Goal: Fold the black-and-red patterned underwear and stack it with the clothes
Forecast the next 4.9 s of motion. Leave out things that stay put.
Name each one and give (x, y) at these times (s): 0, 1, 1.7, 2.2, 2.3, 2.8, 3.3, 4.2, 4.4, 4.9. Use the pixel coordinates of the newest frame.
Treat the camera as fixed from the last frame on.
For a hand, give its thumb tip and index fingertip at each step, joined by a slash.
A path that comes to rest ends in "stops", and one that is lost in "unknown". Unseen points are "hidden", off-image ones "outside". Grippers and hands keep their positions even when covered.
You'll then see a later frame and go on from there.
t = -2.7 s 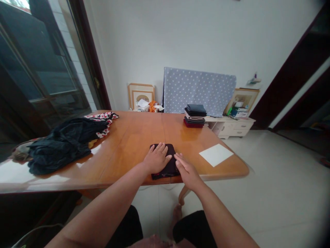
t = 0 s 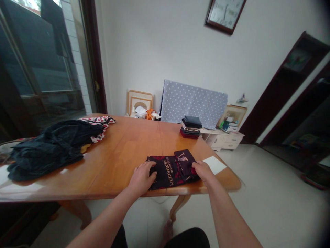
black-and-red patterned underwear: (173, 170) (171, 171) (178, 169) (184, 169) (184, 168) (186, 166) (185, 167) (190, 163) (184, 161) (180, 161)
left hand: (154, 173)/(157, 166) (157, 169)/(151, 168) (166, 159)/(162, 155) (183, 158)/(180, 157) (181, 158)/(180, 158) (189, 176)/(184, 163) (175, 163)/(174, 157) (200, 184)/(192, 165) (194, 184)/(192, 167) (181, 180)/(187, 169)
right hand: (194, 165)/(192, 168) (179, 170)/(186, 160) (189, 168)/(187, 162) (192, 166)/(188, 162) (193, 166)/(188, 162) (195, 165)/(190, 161) (198, 166)/(194, 161) (198, 161)/(191, 156) (189, 165)/(184, 161) (182, 165)/(179, 163)

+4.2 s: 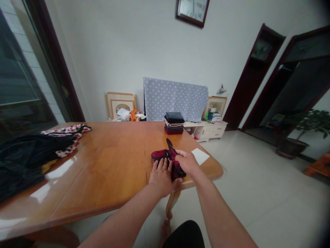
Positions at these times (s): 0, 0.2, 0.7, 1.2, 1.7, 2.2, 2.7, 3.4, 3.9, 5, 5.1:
black-and-red patterned underwear: (170, 161) (164, 160) (160, 161) (163, 162) (166, 164) (154, 189) outside outside outside outside outside
left hand: (182, 180)/(174, 163) (176, 182)/(173, 165) (161, 181)/(168, 168) unknown
right hand: (176, 158)/(171, 153) (168, 163)/(164, 160) (162, 165)/(160, 164) (156, 173)/(153, 165) (160, 184)/(157, 171) (156, 206)/(162, 178) outside/(142, 217) outside outside outside/(156, 217) outside/(156, 216)

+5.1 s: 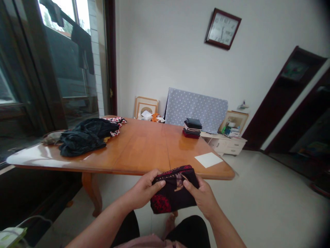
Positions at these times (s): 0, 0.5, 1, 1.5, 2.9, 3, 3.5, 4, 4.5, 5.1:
black-and-red patterned underwear: (174, 190) (173, 193) (174, 202) (177, 191) (163, 197) (163, 199) (162, 209) (164, 211) (166, 201) (165, 188)
left hand: (165, 182)/(167, 182) (170, 186)/(169, 175) (173, 190)/(172, 189) (163, 169)/(162, 173) (163, 189)/(169, 174) (165, 192)/(171, 176) (168, 203)/(176, 182) (170, 200)/(176, 178) (166, 188)/(170, 175) (162, 171)/(165, 169)
right hand: (187, 181)/(183, 173) (185, 183)/(181, 176) (188, 184)/(181, 177) (190, 174)/(184, 174) (178, 185)/(178, 175) (175, 190)/(176, 181) (167, 191)/(171, 173) (171, 181)/(169, 184) (191, 161)/(184, 166) (180, 166)/(175, 165)

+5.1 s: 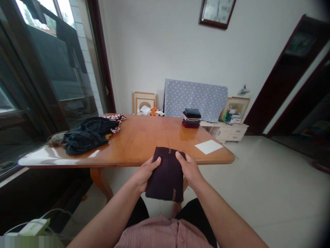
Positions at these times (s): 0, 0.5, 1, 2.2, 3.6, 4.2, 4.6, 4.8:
black-and-red patterned underwear: (166, 174) (163, 165) (166, 159) (168, 167) (160, 182) (164, 185) (161, 185) (161, 185)
left hand: (162, 159)/(165, 158) (157, 153)/(159, 153) (163, 164)/(165, 158) (164, 166)/(168, 157) (156, 172)/(160, 161) (162, 184)/(164, 168) (159, 180)/(161, 166) (159, 177)/(161, 165)
right hand: (178, 153)/(174, 154) (167, 173)/(166, 168) (172, 166)/(170, 162) (176, 167)/(173, 158) (171, 165)/(170, 156) (182, 184)/(183, 173) (181, 182)/(181, 178) (183, 180)/(183, 182)

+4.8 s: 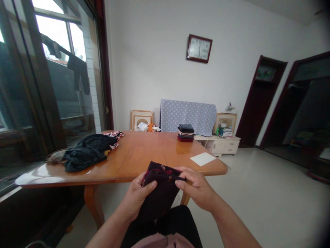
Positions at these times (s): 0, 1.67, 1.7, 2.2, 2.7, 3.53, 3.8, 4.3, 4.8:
black-and-red patterned underwear: (160, 191) (168, 199) (168, 199) (167, 185) (160, 172) (157, 166) stops
left hand: (158, 183)/(159, 174) (160, 207)/(173, 190) (161, 210)/(173, 189) (162, 185)/(166, 177) (154, 170)/(158, 171) (150, 164)/(156, 165) (153, 166)/(159, 164) (156, 167)/(158, 164) (155, 168)/(158, 166)
right hand: (179, 184)/(179, 187) (173, 176)/(173, 174) (174, 175)/(174, 174) (181, 160)/(180, 157) (169, 183)/(165, 180) (169, 180)/(168, 185) (167, 178)/(168, 183) (170, 174)/(174, 184) (168, 174)/(164, 180)

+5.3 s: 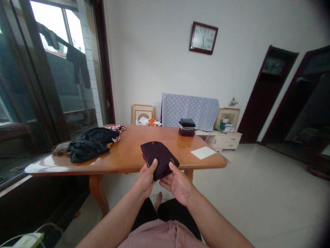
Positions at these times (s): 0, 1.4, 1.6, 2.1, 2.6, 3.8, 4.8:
black-and-red patterned underwear: (159, 159) (165, 155) (162, 155) (170, 159) (171, 156) (176, 151) (177, 157)
left hand: (159, 160)/(159, 157) (160, 153)/(162, 152) (157, 154)/(161, 155) (168, 156)/(171, 151) (169, 151)/(171, 149) (168, 145)/(171, 146) (178, 151)/(178, 146)
right hand: (170, 165)/(164, 168) (177, 161)/(171, 166) (187, 153)/(176, 159) (182, 150)/(176, 150) (178, 149)/(176, 147) (177, 145)/(175, 147) (178, 151)/(177, 147)

